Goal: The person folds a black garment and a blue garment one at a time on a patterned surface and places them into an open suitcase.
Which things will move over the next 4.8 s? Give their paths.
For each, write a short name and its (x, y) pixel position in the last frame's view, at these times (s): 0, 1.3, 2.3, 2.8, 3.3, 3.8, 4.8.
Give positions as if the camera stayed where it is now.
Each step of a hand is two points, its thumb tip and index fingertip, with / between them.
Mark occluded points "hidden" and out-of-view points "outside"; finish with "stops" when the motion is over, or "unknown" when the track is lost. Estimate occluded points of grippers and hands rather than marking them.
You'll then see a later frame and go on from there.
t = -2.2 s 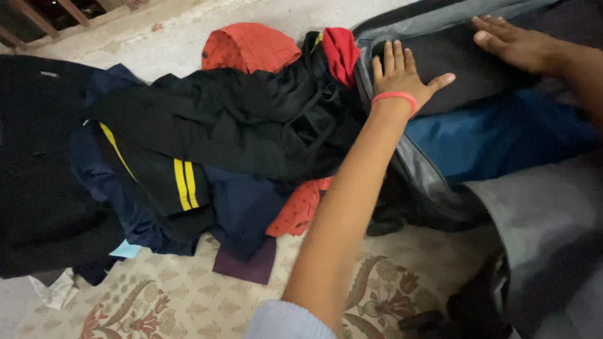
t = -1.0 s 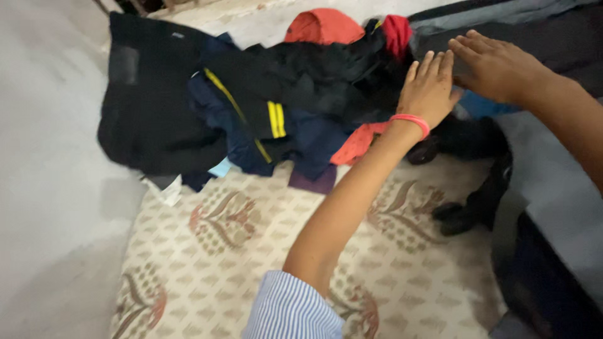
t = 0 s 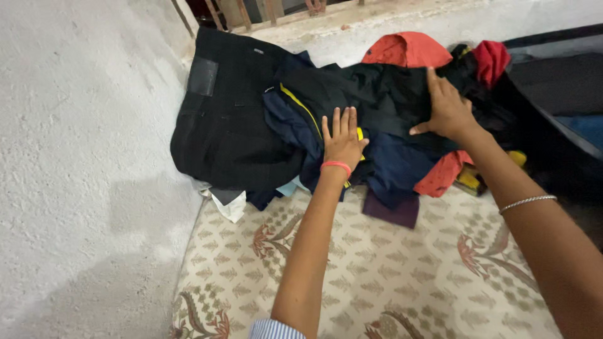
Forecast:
black track pants with yellow stripes: (386, 104) (432, 217) (416, 212) (420, 234) (438, 227) (412, 241) (441, 254)
left hand: (368, 143)/(352, 110) (392, 297)/(404, 271) (410, 188)/(397, 175) (411, 195)/(421, 190) (418, 194)/(421, 170) (517, 231)/(515, 204) (475, 267)/(466, 226)
right hand: (412, 138)/(428, 70) (456, 285)/(443, 262) (492, 245)/(505, 230) (530, 244)/(548, 245) outside (591, 229)/(575, 225) (589, 245)/outside

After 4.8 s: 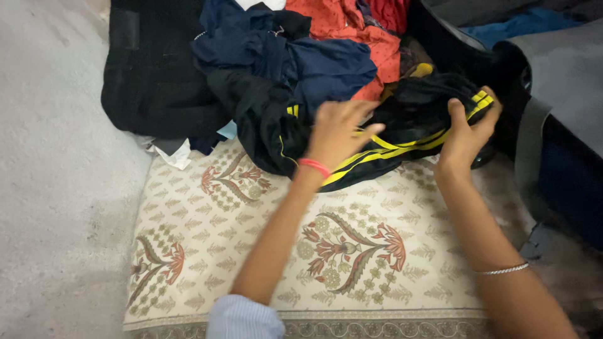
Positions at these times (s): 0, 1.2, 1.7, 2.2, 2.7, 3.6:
black track pants with yellow stripes: (363, 141) (325, 143) (325, 143) (326, 147) (330, 144) (333, 163)
left hand: (379, 134)/(372, 105) (320, 152)/(315, 128) (290, 147)/(287, 139) (289, 160)/(298, 147) (265, 179)/(283, 152) (278, 181)/(271, 161)
right hand: (452, 100)/(482, 84) (444, 106)/(448, 83) (453, 105)/(458, 82) (446, 118)/(450, 107) (441, 100)/(446, 88) (413, 119)/(417, 100)

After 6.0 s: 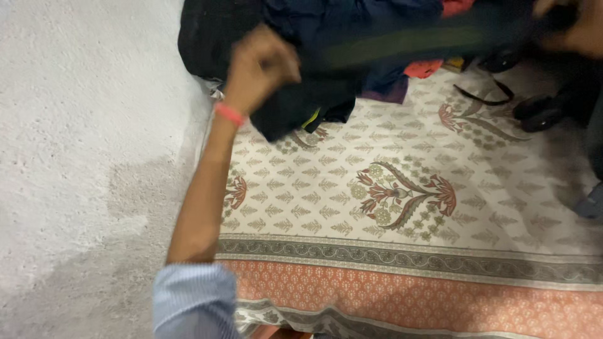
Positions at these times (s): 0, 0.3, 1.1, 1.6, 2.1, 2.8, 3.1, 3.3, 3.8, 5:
black track pants with yellow stripes: (386, 49) (401, 132) (396, 134) (381, 132) (370, 131) (404, 126) (414, 129) (411, 130) (406, 125) (396, 126)
left hand: (293, 73)/(289, 69) (342, 197)/(342, 185) (366, 123)/(359, 101) (241, 97)/(231, 89) (260, 111)/(245, 122) (374, 138)/(379, 113) (369, 125)/(363, 108) (351, 115)/(336, 72) (302, 51)/(284, 51) (332, 107)/(322, 94)

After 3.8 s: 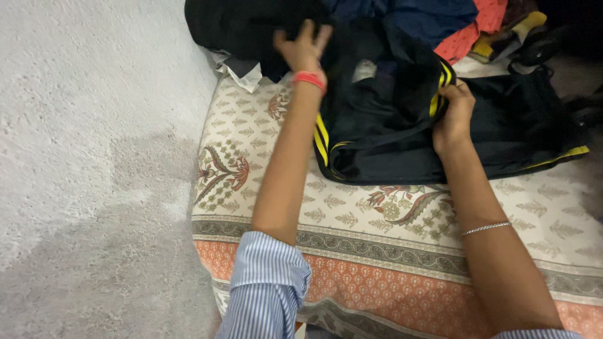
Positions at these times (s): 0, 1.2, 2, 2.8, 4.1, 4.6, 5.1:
black track pants with yellow stripes: (424, 118) (414, 118) (408, 120) (420, 120) (419, 120) (414, 122) (413, 127)
left hand: (317, 27)/(297, 26) (345, 92)/(335, 77) (325, 74)/(327, 71) (379, 102)/(382, 88) (304, 75)/(301, 68) (402, 120)/(388, 76) (399, 91)/(392, 77)
right hand: (440, 89)/(441, 78) (339, 136)/(357, 124) (319, 159)/(314, 146) (490, 74)/(477, 77) (316, 151)/(311, 144) (425, 129)/(442, 81) (450, 93)/(459, 84)

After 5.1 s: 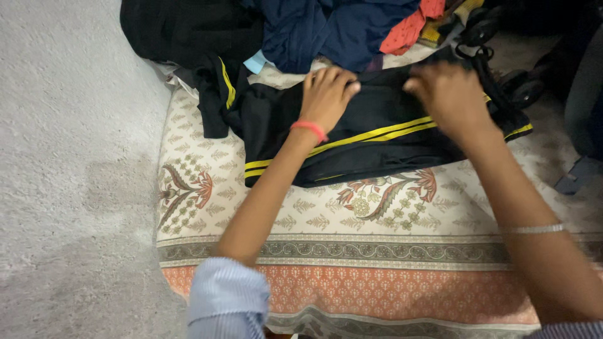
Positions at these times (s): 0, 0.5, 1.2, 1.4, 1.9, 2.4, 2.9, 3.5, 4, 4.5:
black track pants with yellow stripes: (377, 127) (378, 127) (374, 123) (373, 123) (370, 124) (370, 123) (376, 123) (359, 124) (354, 126) (353, 125)
left hand: (359, 93)/(351, 79) (361, 91)/(352, 86) (367, 71)/(359, 69) (371, 79)/(355, 76) (354, 81)/(349, 68) (408, 118)/(392, 79) (374, 105)/(361, 85) (234, 116)/(203, 101) (199, 97)/(205, 96) (250, 107)/(244, 107)
right hand: (408, 91)/(415, 80) (420, 81)/(416, 70) (406, 95)/(409, 61) (405, 95)/(413, 63) (405, 89)/(411, 56) (409, 103)/(421, 68) (403, 108)/(423, 73) (266, 140)/(266, 113) (264, 141)/(266, 114) (385, 93)/(405, 73)

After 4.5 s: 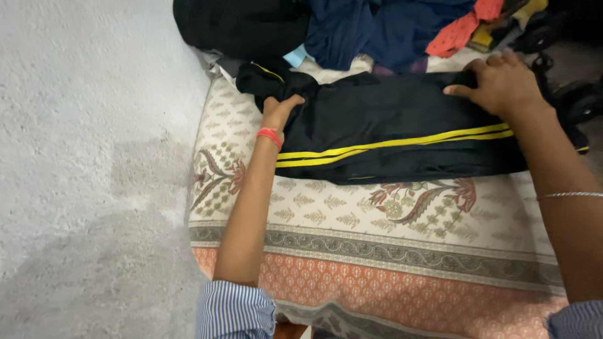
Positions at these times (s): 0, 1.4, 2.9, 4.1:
black track pants with yellow stripes: (405, 124) (457, 111) (447, 108) (444, 107)
left hand: (301, 98)/(293, 98) (343, 52)/(346, 51) (344, 109)/(346, 80) (367, 112)/(383, 99)
right hand: (446, 93)/(469, 74) (394, 67)/(394, 52) (353, 49)/(362, 48) (489, 76)/(502, 71)

